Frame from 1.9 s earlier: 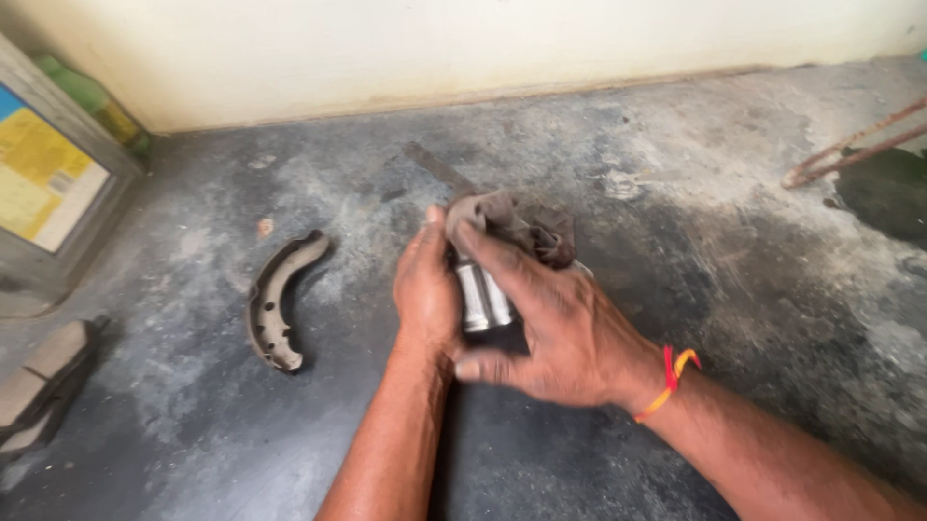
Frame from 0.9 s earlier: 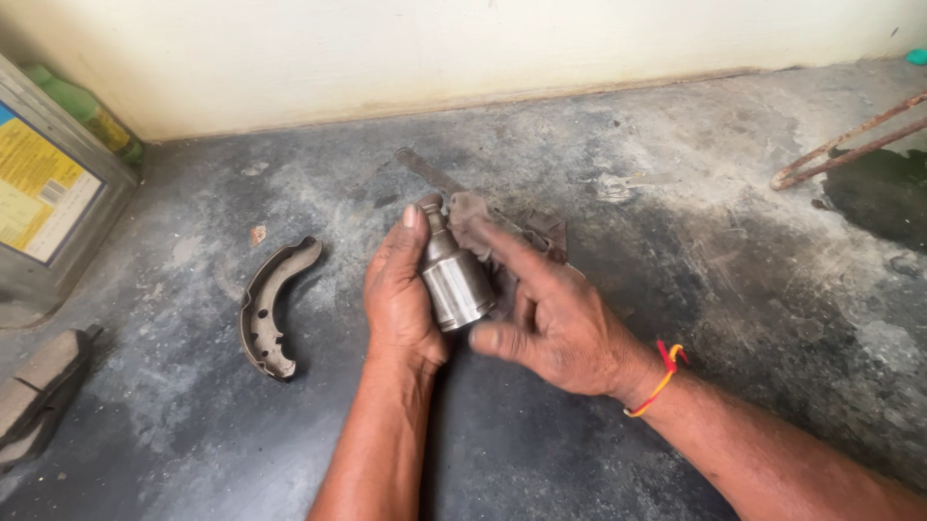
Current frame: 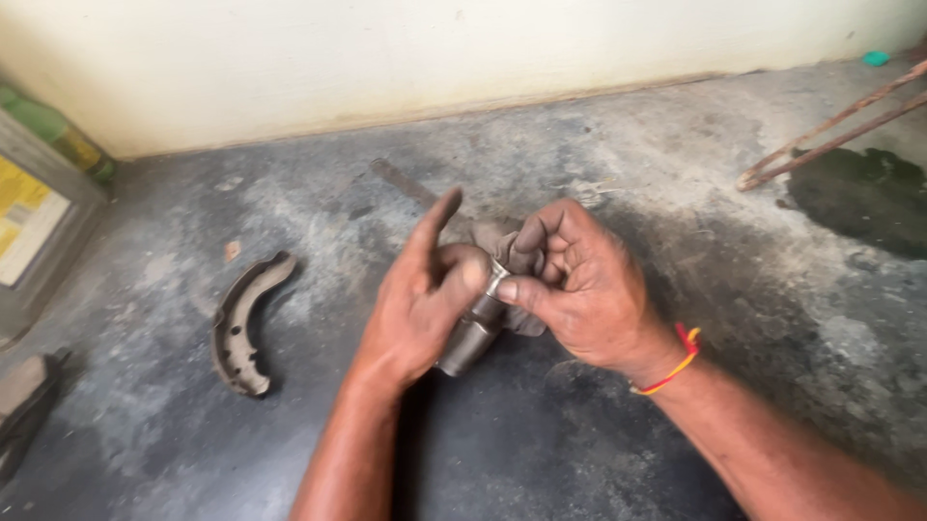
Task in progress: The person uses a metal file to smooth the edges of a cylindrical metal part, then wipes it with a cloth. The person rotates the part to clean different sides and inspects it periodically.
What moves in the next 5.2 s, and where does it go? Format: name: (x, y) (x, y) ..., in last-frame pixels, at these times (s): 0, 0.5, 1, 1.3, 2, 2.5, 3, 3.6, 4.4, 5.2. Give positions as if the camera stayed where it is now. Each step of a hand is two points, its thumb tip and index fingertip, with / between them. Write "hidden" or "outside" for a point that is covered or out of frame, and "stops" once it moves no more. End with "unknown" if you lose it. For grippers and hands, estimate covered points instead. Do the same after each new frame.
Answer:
cylindrical steel part: (474, 321) (459, 294) (455, 300) (456, 300) (454, 297) (455, 299) (445, 296) (471, 312) (465, 301) (445, 255)
gray cloth rag: (511, 268) (558, 251) (516, 282) (515, 284) (515, 303) (509, 299) (503, 322) (521, 343) (505, 338) (504, 325)
left hand: (497, 266)/(447, 191) (470, 323)/(486, 278) (456, 328)/(473, 292) (451, 332)/(470, 295) (458, 327)/(472, 280) (448, 329)/(468, 284) (449, 323)/(461, 281) (450, 329)/(475, 296) (458, 317)/(477, 277) (458, 277)/(362, 227)
right hand: (504, 284)/(520, 247) (566, 222)/(563, 183) (498, 294)/(485, 277) (505, 258)/(497, 255) (483, 296)/(483, 285) (485, 301)/(484, 280) (488, 315)/(473, 298) (490, 299)/(495, 290) (494, 302)/(498, 294) (473, 278)/(485, 242)

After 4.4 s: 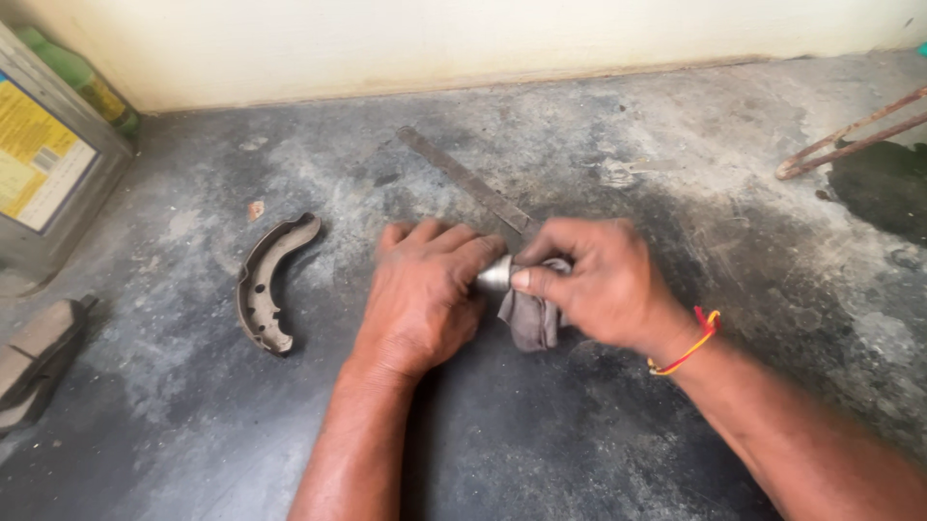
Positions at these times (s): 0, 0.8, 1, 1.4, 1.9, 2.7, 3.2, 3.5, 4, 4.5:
cylindrical steel part: (492, 274) (475, 224) (464, 242) (428, 244) (436, 247) (426, 247) (398, 240) (420, 239) (423, 240) (421, 246)
gray cloth rag: (532, 313) (532, 298) (514, 297) (514, 283) (507, 305) (489, 314) (496, 337) (482, 310) (508, 328) (510, 340)
left hand: (484, 289)/(507, 249) (489, 247)/(390, 191) (416, 198)/(440, 206) (365, 202)/(401, 197) (381, 203)/(403, 204) (366, 203)/(390, 201) (344, 197)/(362, 190) (361, 197)/(382, 197) (363, 200)/(380, 192) (352, 201)/(388, 200)
right hand: (522, 276)/(527, 268) (504, 249)/(517, 213) (484, 281)/(499, 215) (486, 276)/(500, 251) (497, 268)/(510, 260) (487, 275)/(492, 254) (475, 289)/(493, 244) (461, 320)/(478, 277) (489, 278)/(513, 250) (495, 268)/(495, 260)

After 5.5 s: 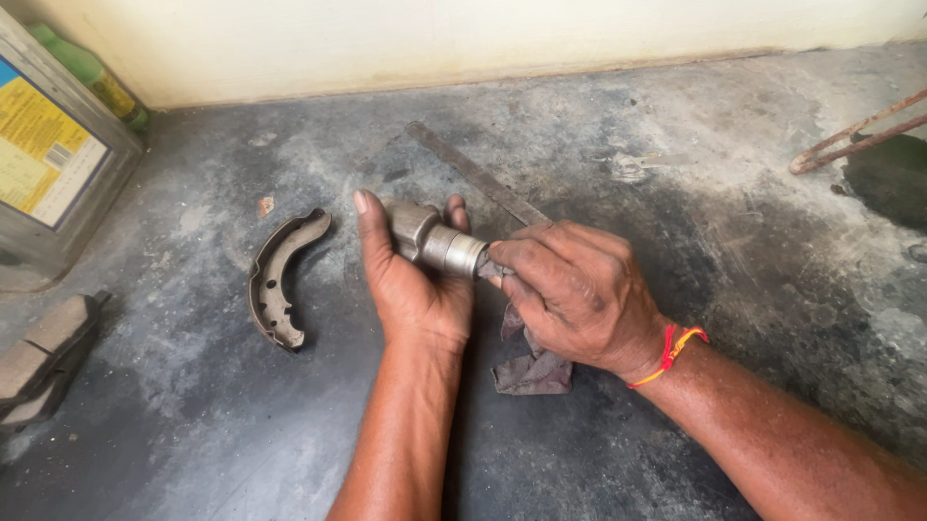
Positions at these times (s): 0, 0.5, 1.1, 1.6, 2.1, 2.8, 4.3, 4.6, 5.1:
cylindrical steel part: (430, 242) (456, 230) (452, 218) (427, 219) (426, 221) (427, 235) (454, 216) (457, 223) (452, 225)
gray cloth rag: (530, 355) (553, 354) (539, 350) (531, 337) (524, 348) (537, 336) (558, 332) (555, 344) (558, 349)
left hand: (354, 198)/(405, 203) (401, 186)/(423, 171) (386, 189)/(427, 179) (360, 201)/(401, 181) (360, 210)/(398, 185) (352, 207)/(416, 199) (387, 200)/(453, 164) (417, 188)/(430, 184) (436, 188)/(435, 190)
right hand: (505, 271)/(503, 251) (524, 263)/(519, 255) (502, 269)/(515, 248) (507, 248)/(502, 241) (495, 285)/(503, 234) (497, 255)/(506, 245) (525, 260)/(523, 235) (514, 265)/(529, 238) (516, 260)/(533, 244)

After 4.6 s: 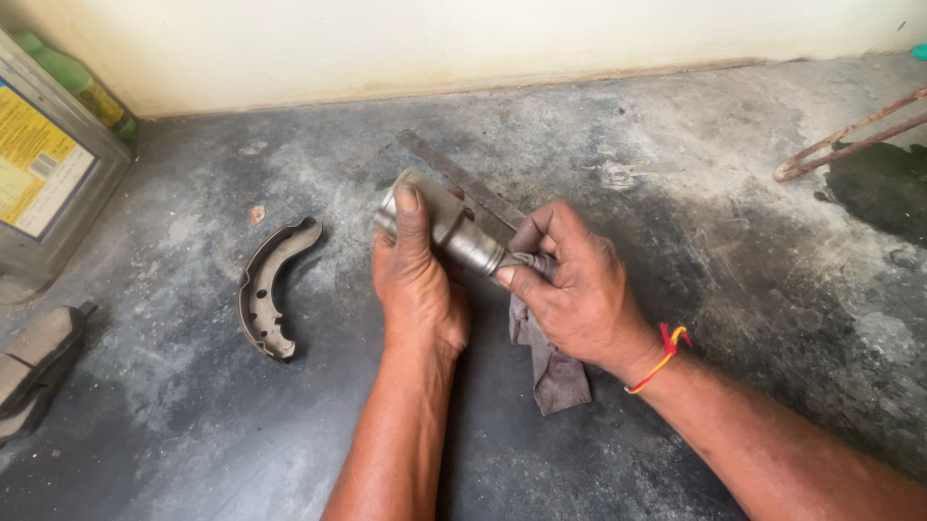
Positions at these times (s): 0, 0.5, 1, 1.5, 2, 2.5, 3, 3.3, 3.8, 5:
gray cloth rag: (547, 350) (550, 355) (545, 344) (545, 349) (538, 347) (546, 342) (542, 342) (537, 346) (542, 340) (536, 336)
left hand: (409, 197)/(423, 191) (428, 196)/(427, 197) (408, 197)/(437, 185) (393, 200)/(427, 194) (448, 199)/(455, 173) (437, 191)/(445, 189) (440, 199)/(443, 192) (411, 202)/(444, 199) (427, 191)/(431, 186) (426, 195)/(430, 187)
right hand: (506, 272)/(521, 244) (507, 266)/(525, 251) (504, 269)/(516, 243) (503, 263)/(527, 240) (504, 285)/(488, 246) (509, 263)/(510, 225) (515, 274)/(504, 239) (501, 280)/(481, 260) (512, 262)/(525, 221) (509, 263)/(520, 237)

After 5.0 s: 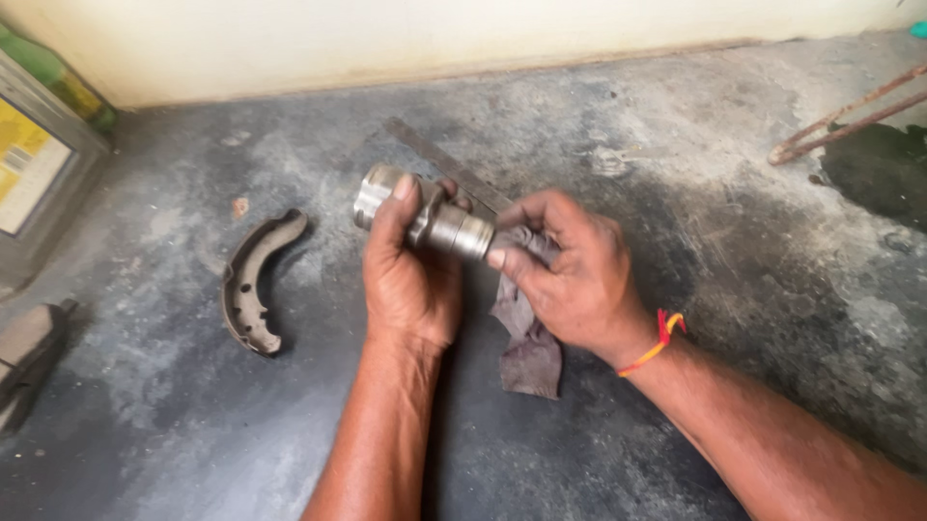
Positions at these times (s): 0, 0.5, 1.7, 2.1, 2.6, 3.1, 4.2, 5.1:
cylindrical steel part: (429, 217) (435, 223) (437, 219) (422, 223) (381, 222) (406, 225) (400, 224) (414, 224)
gray cloth rag: (524, 327) (514, 345) (520, 329) (517, 335) (529, 310) (488, 263) (494, 255) (546, 327)
left hand: (409, 185)/(416, 176) (361, 197)/(440, 185) (418, 184)/(416, 182) (404, 189)/(413, 178) (341, 184)/(358, 181) (337, 197)/(381, 199) (333, 192)/(382, 188) (346, 187)/(407, 186)
right hand: (496, 254)/(508, 227) (492, 271)/(470, 241) (496, 250)/(491, 216) (484, 257)/(497, 243) (516, 259)/(515, 202) (473, 286)/(487, 218) (464, 277)/(481, 234) (495, 247)/(490, 242)

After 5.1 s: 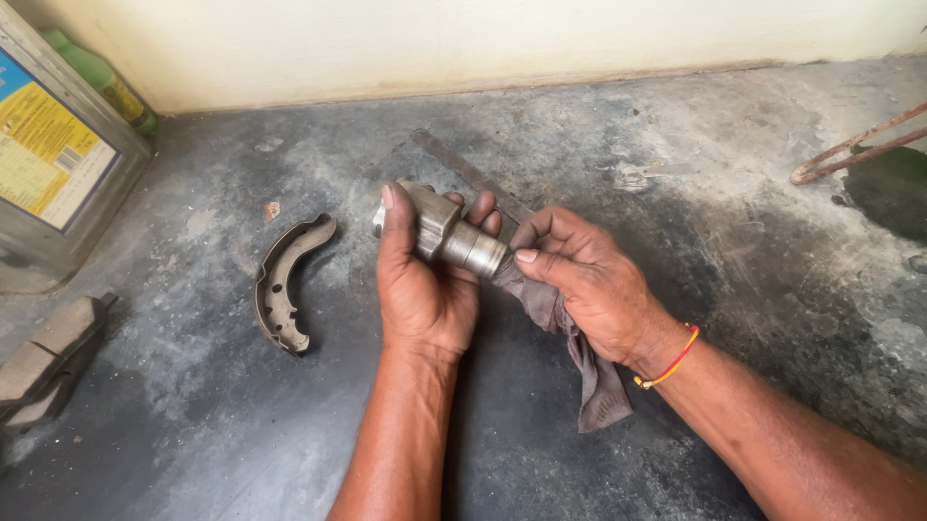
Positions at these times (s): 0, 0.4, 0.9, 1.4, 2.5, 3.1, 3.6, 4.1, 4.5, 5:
cylindrical steel part: (445, 232) (433, 234) (427, 232) (440, 237) (445, 236) (464, 220) (452, 222) (458, 226) (450, 231) (464, 225)
gray cloth rag: (571, 336) (529, 277) (583, 373) (584, 376) (594, 378) (565, 346) (558, 347) (559, 338) (561, 352) (555, 341)
left hand: (383, 194)/(438, 194) (374, 200)/(420, 197) (360, 197)/(406, 194) (368, 206)/(419, 205) (427, 195)/(437, 198) (443, 196)/(442, 173) (412, 197)/(434, 183) (398, 194)/(447, 189) (382, 206)/(418, 187) (433, 200)/(443, 183)
right hand: (523, 256)/(517, 251) (489, 291)/(508, 256) (506, 273)/(508, 234) (506, 266)/(520, 258) (519, 267)/(528, 263) (529, 260)/(535, 254) (520, 259)/(527, 255) (525, 249)/(532, 244) (516, 262)/(528, 252) (533, 245)/(522, 251)

